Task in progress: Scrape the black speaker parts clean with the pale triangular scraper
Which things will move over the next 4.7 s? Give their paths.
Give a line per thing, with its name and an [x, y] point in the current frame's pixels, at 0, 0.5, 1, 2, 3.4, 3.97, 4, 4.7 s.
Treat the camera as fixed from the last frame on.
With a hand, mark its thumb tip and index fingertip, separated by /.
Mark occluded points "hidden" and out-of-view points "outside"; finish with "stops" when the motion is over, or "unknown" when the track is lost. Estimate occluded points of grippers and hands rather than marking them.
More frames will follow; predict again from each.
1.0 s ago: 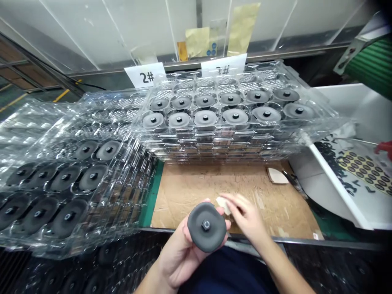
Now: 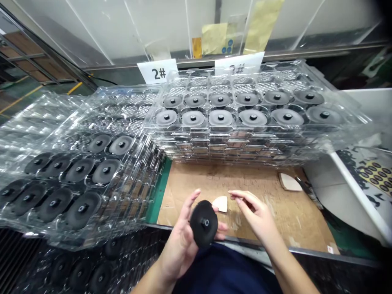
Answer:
black oval speaker part: [204, 223] [211, 228] [211, 235] outside hidden hidden hidden hidden
black oval speaker part: hidden hidden hidden hidden outside [266, 228] [264, 230] [225, 209]
left hand: [189, 228]/[197, 193] [218, 249]/[195, 189] [202, 228]/[205, 236] [5, 290]/outside [202, 187]/[207, 188] [250, 233]/[247, 200] [252, 238]/[250, 202] [217, 211]/[219, 194]
right hand: [236, 199]/[228, 195] [223, 236]/[217, 225] [221, 224]/[216, 223] [213, 231]/[209, 222] outside [257, 235]/[250, 208] [253, 238]/[247, 212] [249, 215]/[249, 196]

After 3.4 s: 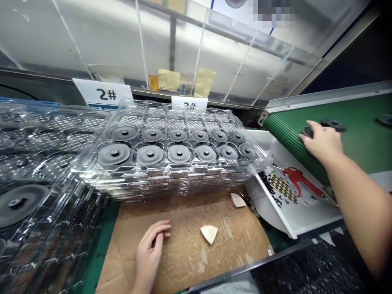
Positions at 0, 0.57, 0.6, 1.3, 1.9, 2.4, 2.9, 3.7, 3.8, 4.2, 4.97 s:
pale triangular scraper: [209, 234] [209, 234] [209, 234] [209, 234] [188, 265] [155, 274] outside [203, 247] [198, 245] [199, 233] [182, 286]
black oval speaker part: [310, 131] [230, 264] [228, 267] [192, 257] [169, 271] outside outside outside outside [192, 289] [178, 282]
left hand: [164, 231]/[170, 230] [218, 280]/[211, 235] [221, 286]/[214, 235] [183, 267]/[183, 238] [157, 283]/[162, 245] outside/[174, 260] outside/[181, 266] outside/[217, 276] outside/[212, 270] [178, 292]/[194, 259] [182, 289]/[177, 249]
right hand: [302, 127]/[308, 122] [224, 275]/[214, 245] [221, 280]/[212, 249] [214, 248]/[211, 226] [192, 261]/[185, 259] outside/[155, 292] outside [203, 242]/[195, 238] [204, 243]/[195, 233] [200, 236]/[195, 226] outside/[171, 285]

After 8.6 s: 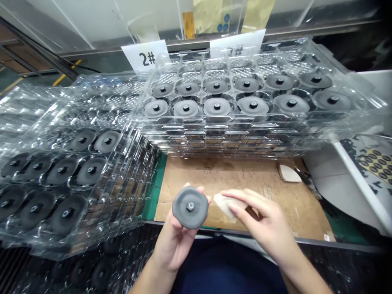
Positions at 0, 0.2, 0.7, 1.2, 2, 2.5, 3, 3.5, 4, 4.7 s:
pale triangular scraper: [225, 205] [227, 216] [206, 239] [218, 210] [220, 218] [220, 229] [241, 198] [201, 230] [213, 211] [228, 201]
black oval speaker part: [190, 207] [191, 204] [199, 218] [216, 229] [208, 226] [204, 213] [208, 206] [209, 211] [219, 232] [205, 218]
left hand: [180, 216]/[188, 187] [175, 210]/[188, 187] [200, 221]/[202, 197] [210, 230]/[217, 204] [205, 244]/[209, 203] [202, 226]/[198, 189] [201, 215]/[200, 185] [209, 223]/[212, 199] [213, 238]/[222, 207] [199, 224]/[208, 197]
right hand: [228, 206]/[219, 196] [233, 212]/[227, 206] [208, 233]/[191, 226] [243, 220]/[225, 213] [237, 227]/[215, 214] [231, 225]/[220, 215] [239, 205]/[231, 191] [218, 223]/[202, 214] [220, 221]/[201, 220] [231, 203]/[223, 196]

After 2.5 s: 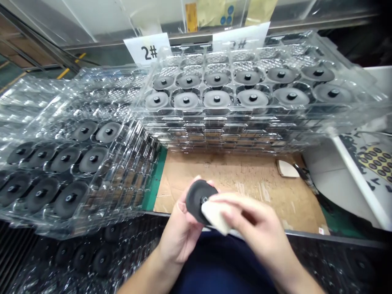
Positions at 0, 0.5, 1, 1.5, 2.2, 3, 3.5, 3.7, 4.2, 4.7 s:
pale triangular scraper: [216, 216] [238, 189] [197, 214] [210, 199] [226, 193] [223, 206] [194, 214] [235, 186] [207, 220] [234, 189]
black oval speaker part: [202, 201] [206, 196] [206, 200] [215, 218] [202, 206] [209, 211] [211, 216] [212, 219] [220, 218] [211, 205]
left hand: [199, 211]/[196, 179] [198, 202]/[198, 177] [206, 210]/[210, 189] [209, 222]/[219, 197] [196, 211]/[206, 188] [206, 220]/[212, 191] unknown
right hand: [226, 213]/[216, 203] [236, 195]/[228, 183] [214, 209]/[199, 201] [216, 207]/[198, 206] [228, 196]/[221, 189] [231, 218]/[213, 205] [223, 213]/[205, 213] [240, 190]/[228, 183] [236, 217]/[215, 206] [233, 192]/[225, 184]

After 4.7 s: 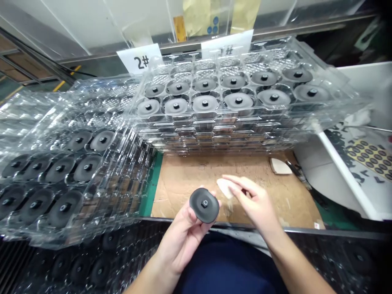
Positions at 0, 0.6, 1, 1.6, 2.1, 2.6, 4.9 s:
pale triangular scraper: [226, 188] [206, 240] [198, 210] [206, 193] stops
black oval speaker part: [204, 205] [198, 216] [207, 223] [194, 219] [198, 206] [204, 222] [286, 59]
left hand: [194, 206]/[201, 187] [204, 224]/[203, 193] [206, 224]/[217, 202] [181, 213]/[212, 211] [205, 227]/[181, 181] [215, 242]/[194, 183] [188, 207]/[190, 195]
right hand: [226, 191]/[218, 184] [212, 231]/[196, 223] [210, 215]/[190, 218] [211, 190]/[205, 185] [225, 200]/[219, 194] [212, 228]/[208, 217] [220, 169]/[215, 171]

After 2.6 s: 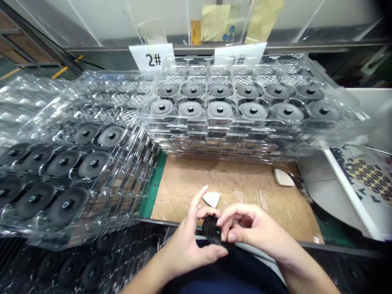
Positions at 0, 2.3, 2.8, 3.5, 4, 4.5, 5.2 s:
pale triangular scraper: [212, 198] [212, 198] [212, 198] [212, 198] [212, 198] [205, 193] [209, 213]
black oval speaker part: [215, 231] [299, 76] stops
black oval speaker part: hidden outside [363, 146] [238, 212] [213, 227] [184, 205] [206, 218]
left hand: [224, 253]/[203, 190] [193, 213]/[196, 200] [185, 204]/[194, 196] [226, 252]/[233, 218] [201, 238]/[200, 201] [171, 206]/[182, 188] [211, 220]/[211, 193]
right hand: [223, 239]/[217, 226] [228, 177]/[223, 178] outside unknown

